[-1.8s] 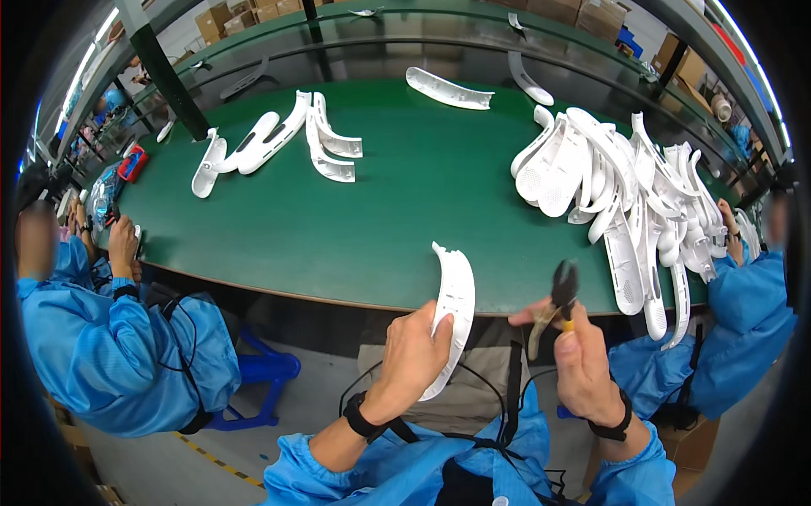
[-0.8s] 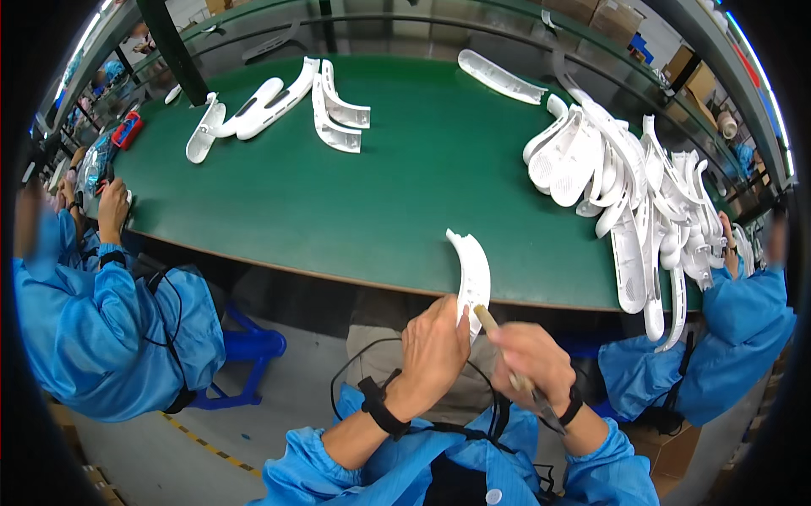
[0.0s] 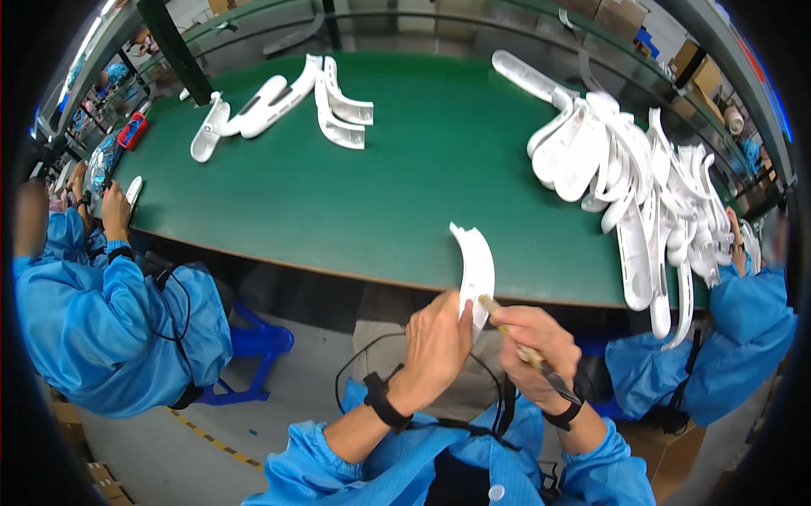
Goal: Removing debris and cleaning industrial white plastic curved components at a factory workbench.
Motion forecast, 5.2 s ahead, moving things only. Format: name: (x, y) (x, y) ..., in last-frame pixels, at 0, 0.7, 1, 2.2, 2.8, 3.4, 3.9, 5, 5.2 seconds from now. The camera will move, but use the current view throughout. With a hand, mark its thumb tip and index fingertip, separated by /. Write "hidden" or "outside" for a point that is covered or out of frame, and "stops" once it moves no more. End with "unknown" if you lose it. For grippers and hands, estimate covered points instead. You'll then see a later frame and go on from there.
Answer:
yellow-handled cutting pliers with wooden scraper: (532, 358) (574, 357) (602, 346) (601, 289) (681, 332) (717, 213) (693, 184) hidden hidden
curved white plastic shell: (478, 286) (465, 312) (460, 290) (614, 27) stops
curved white plastic shell: (528, 80) (528, 80) (528, 80) (595, 118) (582, 99) (592, 69) (587, 80) (559, 70) (559, 70)
curved white plastic shell: (295, 39) (295, 39) (295, 39) (295, 39) (295, 39) (295, 39) (295, 39) (468, 25) (469, 20)
left hand: (470, 305)/(463, 310) (459, 301)/(462, 305) (438, 293)/(443, 302) (572, 103)/(584, 89) (571, 83)/(571, 80) (569, 52)/(570, 51) (563, 60)/(562, 59) (448, 55)/(439, 38) (453, 46)/(441, 39)
right hand: (494, 346)/(509, 335) (541, 334)/(558, 323) (574, 325)/(588, 318) (578, 274)/(578, 284) (670, 335)/(690, 324) (706, 223)/(719, 212) (682, 197)/(692, 186) (569, 280)/(596, 260) (562, 279)/(589, 254)

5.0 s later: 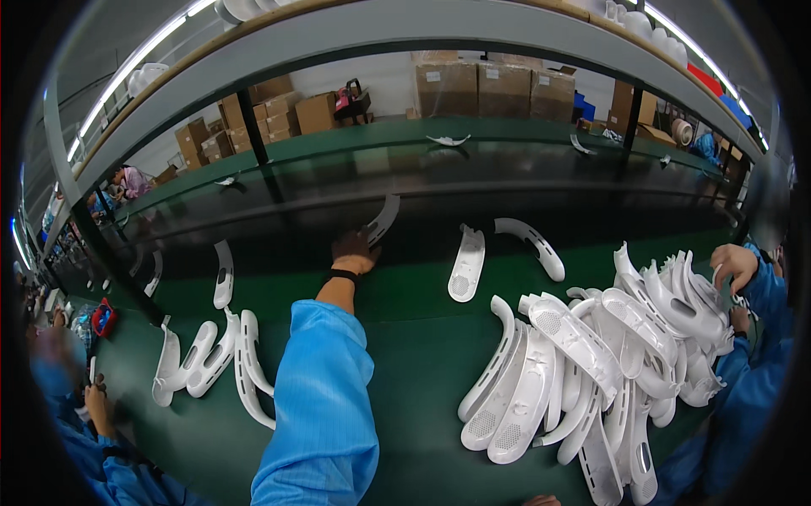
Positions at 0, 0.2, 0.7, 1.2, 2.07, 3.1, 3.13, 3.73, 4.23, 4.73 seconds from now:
curved white plastic shell: (383, 220) (379, 216) (384, 383) (424, 504) (465, 505) stops
left hand: (378, 246)/(366, 226) (380, 236)/(367, 228) (412, 451)/(420, 429) outside outside outside outside outside outside outside
right hand: outside outside/(530, 504) outside/(525, 493) outside/(524, 504) outside outside outside outside outside outside

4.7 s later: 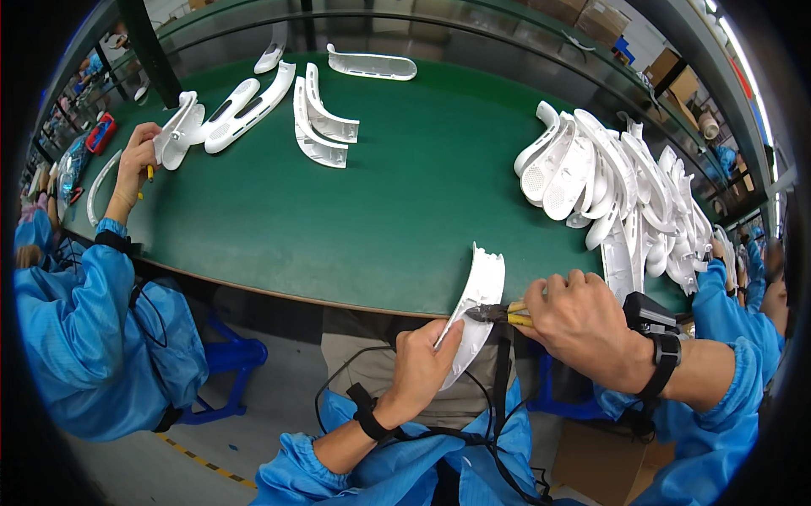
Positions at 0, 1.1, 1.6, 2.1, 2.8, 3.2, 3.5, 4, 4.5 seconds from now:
yellow-handled cutting pliers with wooden scraper: (503, 314) (506, 277) (629, 273) (537, 349) (525, 363) (531, 389) (525, 353) (537, 359) (568, 363)
left hand: (460, 324)/(454, 333) (453, 312)/(426, 317) (456, 310)/(461, 322) (461, 319)/(464, 328) (463, 314)/(463, 324) (464, 320)/(464, 329) (463, 316)/(464, 324) (462, 316)/(460, 327) (463, 323)/(458, 336)
right hand: (540, 313)/(557, 298) (524, 290)/(557, 259) (634, 303)/(591, 260) (505, 341)/(511, 326) (494, 348)/(498, 335) (507, 378)/(517, 377) (504, 347)/(505, 339) (497, 338)/(493, 324) (528, 349)/(533, 332)

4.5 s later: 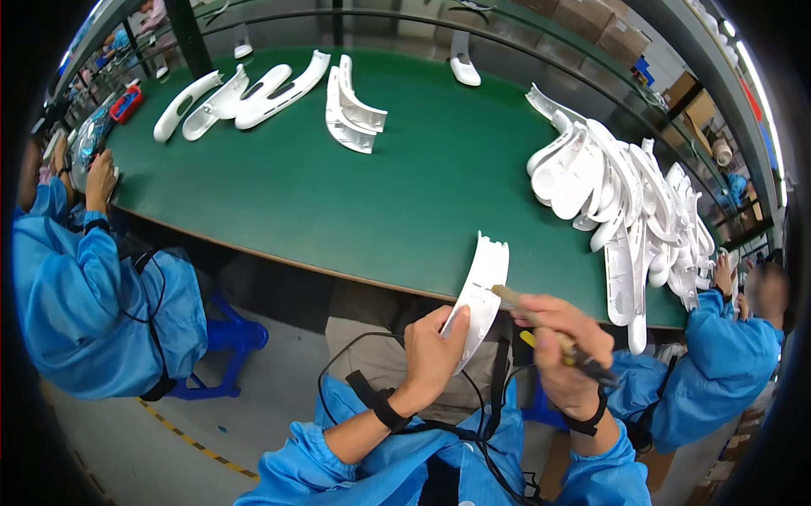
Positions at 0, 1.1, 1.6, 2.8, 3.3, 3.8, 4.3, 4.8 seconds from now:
yellow-handled cutting pliers with wooden scraper: (566, 348) (534, 370) (546, 392) (517, 322) (515, 302) (519, 301) (516, 301) (501, 322)
curved white plastic shell: (480, 301) (503, 297) (505, 295) (465, 280) (473, 277) (475, 274) (472, 281) (464, 303)
left hand: (466, 311)/(460, 325) (493, 313)/(475, 321) (495, 312)/(476, 322) (464, 291)/(462, 285) (472, 293)/(471, 292) (474, 294)/(472, 294) (477, 309)/(471, 296) (471, 326)/(461, 322)
right hand: (529, 332)/(534, 314) (518, 351)/(530, 336) (527, 368)/(541, 358) (524, 343)/(546, 291) (526, 330)/(546, 289) (547, 324)/(551, 288) (554, 317)/(565, 308) (517, 340)/(531, 335)

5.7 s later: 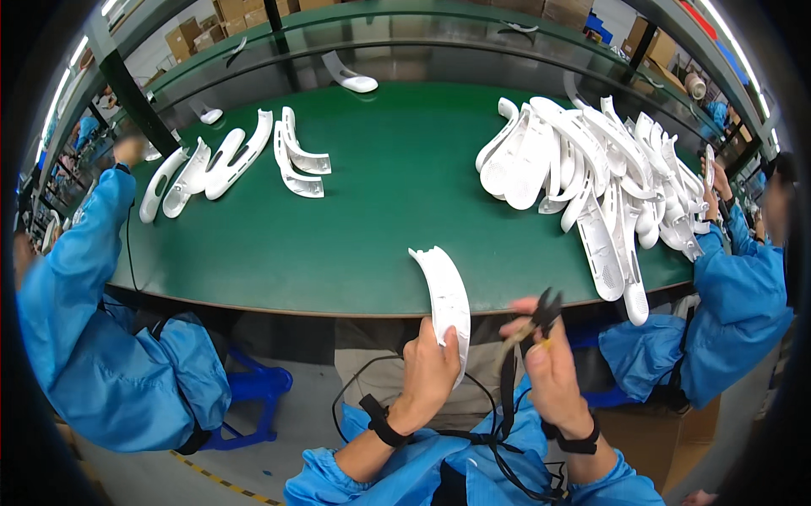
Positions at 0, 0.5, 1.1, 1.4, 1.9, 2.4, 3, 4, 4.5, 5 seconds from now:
yellow-handled cutting pliers with wooden scraper: (539, 324) (534, 338) (532, 368) (520, 356) (512, 348) (550, 369) (551, 378) (526, 302) (509, 328) (506, 324)
curved white plastic shell: (450, 307) (463, 295) (465, 295) (465, 297) (462, 300) (411, 307) (441, 349) (465, 317) stops
left hand: (451, 329)/(443, 322) (457, 329)/(444, 330) (459, 328)/(444, 329) (459, 327)/(444, 329) (456, 331)/(442, 325) (447, 316)/(449, 308) (394, 360)/(307, 309) (458, 319)/(466, 330) stops
right hand: (533, 344)/(513, 323) (495, 333)/(502, 313) (487, 342)/(493, 326) (487, 343)/(493, 329) (493, 336)/(494, 325) (508, 366)/(511, 335) (540, 340)/(542, 328) (505, 308)/(498, 290) (494, 337)/(494, 313) (494, 327)/(491, 306)

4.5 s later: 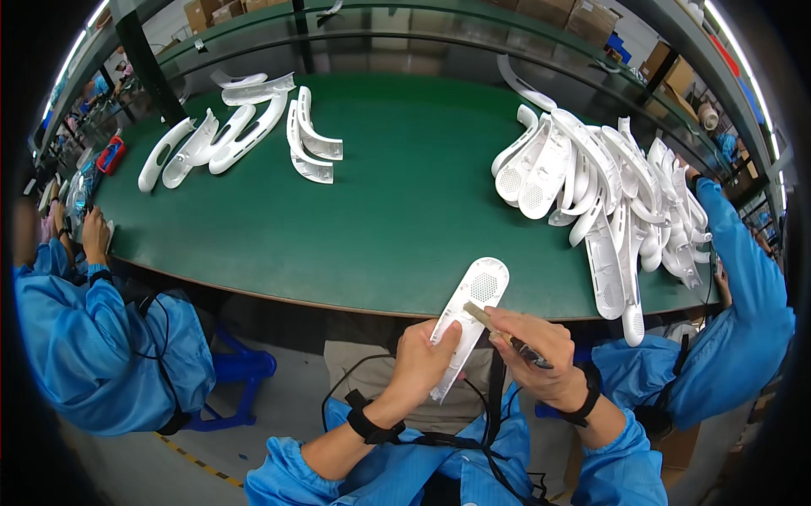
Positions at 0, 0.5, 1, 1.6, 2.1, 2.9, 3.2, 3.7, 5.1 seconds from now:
yellow-handled cutting pliers with wooden scraper: (512, 340) (510, 336) (520, 310) (507, 311) (569, 333) (522, 349) (521, 351) (558, 357) (586, 372)
curved white plastic shell: (465, 323) (463, 323) (464, 322) (462, 320) (469, 323) (466, 323) (463, 324) (463, 321) (473, 379)
left hand: (456, 324)/(464, 336) (456, 325)/(461, 339) (456, 322)/(459, 337) (456, 322)/(458, 334) (459, 325)/(442, 330) (455, 320)/(436, 328) (452, 322)/(433, 330) (448, 321)/(430, 331) (454, 373)/(467, 364)
right hand: (495, 347)/(499, 324) (497, 337)/(497, 316) (496, 314)/(496, 296) (482, 310)/(483, 296) (528, 322)/(530, 309) (507, 345)/(511, 328) (506, 342)/(508, 325) (506, 332)/(506, 317) (562, 367)/(547, 344)

